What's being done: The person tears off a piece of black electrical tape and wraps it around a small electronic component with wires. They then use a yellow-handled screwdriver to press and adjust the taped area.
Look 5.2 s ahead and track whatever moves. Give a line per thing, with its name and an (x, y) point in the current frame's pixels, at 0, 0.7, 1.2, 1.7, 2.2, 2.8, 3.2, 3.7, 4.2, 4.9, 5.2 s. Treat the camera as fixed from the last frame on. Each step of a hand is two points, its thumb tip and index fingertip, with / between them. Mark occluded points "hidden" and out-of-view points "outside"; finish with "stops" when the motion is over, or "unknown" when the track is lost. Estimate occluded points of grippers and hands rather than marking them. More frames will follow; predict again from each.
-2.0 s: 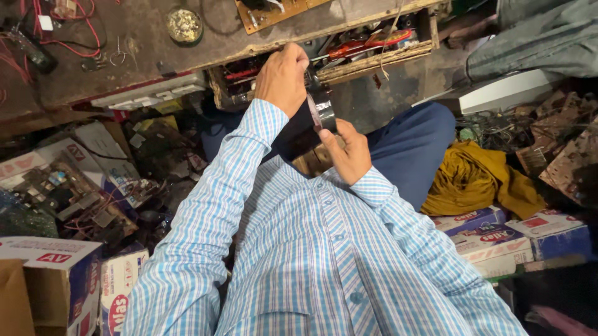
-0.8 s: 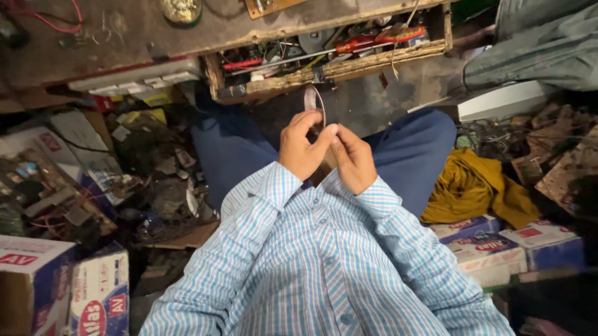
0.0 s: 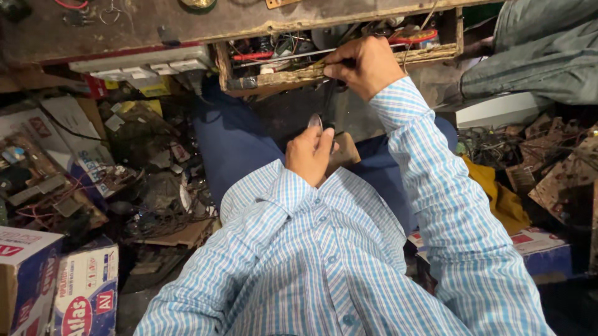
roll of black tape: (322, 131) (323, 154) (323, 147) (336, 139) (338, 140) (335, 143) (299, 122) (288, 125) (272, 135) (288, 139) (302, 130)
yellow-handled soldering iron: hidden hidden hidden (483, 124) (407, 83) (421, 86) (427, 104) (357, 94) (314, 86) (375, 86) (328, 71)
left hand: (333, 129)/(330, 138) (326, 139)/(327, 153) (328, 138)/(310, 121) (336, 118)/(331, 116) (339, 117)/(336, 118) (334, 122)/(331, 127) (298, 108)/(294, 108) (292, 115)/(287, 111) (292, 158)/(296, 149) (310, 144)/(306, 141) (308, 122)/(306, 121)
right hand: (324, 67)/(324, 55) (315, 75)/(319, 60) (330, 86)/(328, 65) (474, 134)/(475, 124) (420, 100)/(431, 83) (435, 103)/(446, 88) (434, 115)/(439, 111) (358, 115)/(358, 109) (315, 120)/(317, 105) (333, 123)/(353, 109) (314, 96)/(323, 88)

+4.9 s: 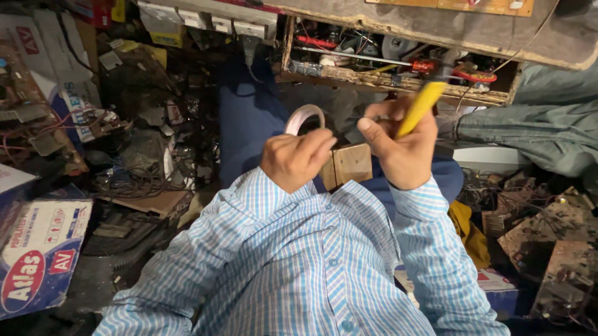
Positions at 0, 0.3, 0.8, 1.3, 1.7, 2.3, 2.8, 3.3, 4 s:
roll of black tape: (306, 127) (320, 122) (324, 122) (322, 124) (321, 124) (316, 125) (314, 137) (253, 119) (240, 118)
yellow-handled soldering iron: (432, 91) (374, 59) (360, 57) (350, 45) (360, 48) (379, 133) (392, 143) (398, 110) hidden
left hand: (331, 140)/(327, 135) (331, 114)/(326, 112) (332, 114)/(330, 112) (331, 119)/(325, 109) (329, 111)/(327, 109) (322, 113)/(320, 112) (323, 135)/(316, 130) (246, 125)/(247, 110) (262, 141)/(264, 121)
right hand: (365, 123)/(394, 112) (346, 84)/(363, 77) (336, 73)/(360, 70) (331, 65)/(351, 61) (337, 66)/(360, 66) (385, 146)/(392, 136) (394, 159)/(404, 150) (394, 98)/(406, 87) (356, 82)/(362, 80)

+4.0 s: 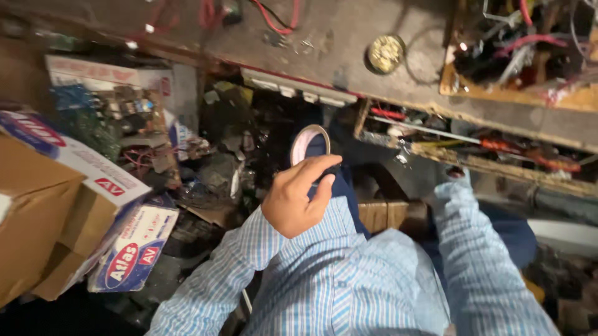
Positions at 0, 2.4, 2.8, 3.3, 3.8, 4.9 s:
small circuit board with wires: (534, 183) (534, 183) (534, 183) (519, 191) (508, 197) (530, 224)
piece of black tape: (403, 152) (402, 140) (479, 197) (566, 262) (584, 248) outside
left hand: (329, 177)/(335, 157) (239, 4)/outside (423, 170)/(426, 157) (492, 181)/(479, 156) (478, 192)/(476, 186) (497, 222)/(497, 215)
right hand: (435, 125)/(442, 123) (397, 150)/(398, 137) (477, 206)/(497, 193) (533, 248)/(543, 245) (542, 241)/(551, 235) (551, 235)/(569, 230)

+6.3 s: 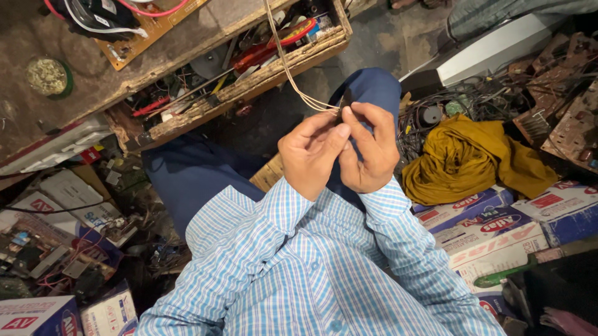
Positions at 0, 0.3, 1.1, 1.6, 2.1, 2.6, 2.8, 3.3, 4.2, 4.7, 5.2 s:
yellow-handled soldering iron: hidden hidden hidden hidden hidden hidden hidden (425, 180) (373, 175) (371, 177) (383, 168)
small circuit board with wires: (342, 111) (331, 117) (318, 119) (313, 116) (306, 132) (289, 147) (290, 140) (291, 122) (299, 127) stops
piece of black tape: (346, 101) (336, 110) (327, 114) (323, 113) (318, 129) (307, 143) (305, 135) (307, 116) (313, 117) stops
left hand: (342, 130)/(339, 113) (324, 127)/(328, 116) (313, 127)/(314, 117) (306, 128)/(305, 116) (306, 140)/(304, 130) (294, 154)/(295, 146) (292, 146)/(294, 136) (292, 120)/(298, 112) (300, 123)/(307, 115) stops
right hand: (344, 137)/(347, 110) (367, 109)/(358, 95) (343, 130)/(354, 97) (335, 125)/(346, 98) (319, 68)/(325, 57) (268, 71)/(277, 69) (273, 58)/(275, 63) (414, 198)/(408, 179) (382, 200)/(388, 184) (379, 202)/(383, 186) (390, 194)/(385, 181)

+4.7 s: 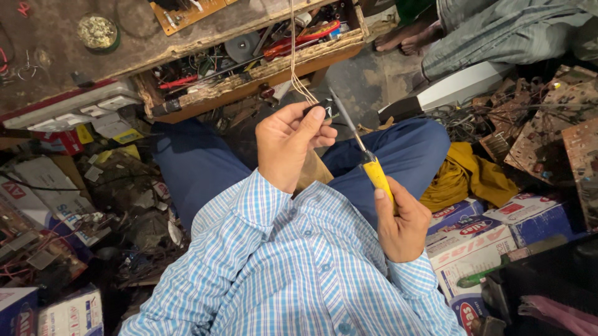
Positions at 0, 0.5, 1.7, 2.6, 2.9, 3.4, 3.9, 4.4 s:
yellow-handled soldering iron: (373, 168) (381, 164) (407, 78) (417, 72) (419, 104) (372, 161) (366, 170) (396, 149)
small circuit board with wires: (323, 109) (324, 111) (329, 128) (335, 121) (324, 117) (322, 108) (317, 108) (320, 114)
piece of black tape: (330, 108) (330, 110) (336, 128) (342, 121) (332, 116) (330, 107) (325, 106) (327, 113)
left hand: (318, 112)/(323, 107) (318, 114)/(324, 109) (326, 130)/(332, 125) (333, 123)/(338, 120) (323, 118)/(327, 113) (318, 112)/(324, 106) (316, 111)/(321, 105) (318, 116)/(323, 112)
right hand: (380, 189)/(383, 176) (387, 186)/(382, 176) (349, 119)/(375, 105) (359, 108)/(384, 97) (407, 132)/(393, 126) (374, 180)/(373, 165) (369, 190)/(369, 174) (376, 171)/(379, 160)

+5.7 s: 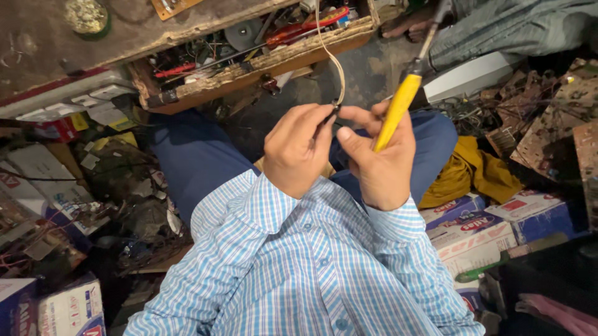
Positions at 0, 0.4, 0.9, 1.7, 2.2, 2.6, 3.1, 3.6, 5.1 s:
yellow-handled soldering iron: (409, 86) (412, 81) (412, 78) (426, 74) (410, 67) (412, 66) (411, 73) (423, 94) (377, 168)
small circuit board with wires: (334, 111) (341, 105) (341, 110) (341, 108) (337, 110) (333, 110) (333, 111) (331, 108) (333, 92)
piece of black tape: (336, 108) (353, 108) (355, 106) (355, 106) (347, 109) (342, 110) (344, 110) (341, 108) (343, 89)
left hand: (330, 119)/(327, 105) (328, 131)/(342, 105) (337, 113)/(333, 91) (341, 114)/(340, 94) (340, 117)/(337, 97) (336, 116)/(334, 98) (335, 117)/(334, 99) (330, 112)/(330, 96) (335, 99)/(330, 82)
right hand: (346, 131)/(375, 107) (354, 120)/(379, 102) (361, 117)/(382, 99) (379, 107)/(393, 93) (356, 112)/(378, 91) (352, 110)/(379, 88) (352, 116)/(378, 92) (405, 116)/(392, 104) (381, 189)/(386, 169)

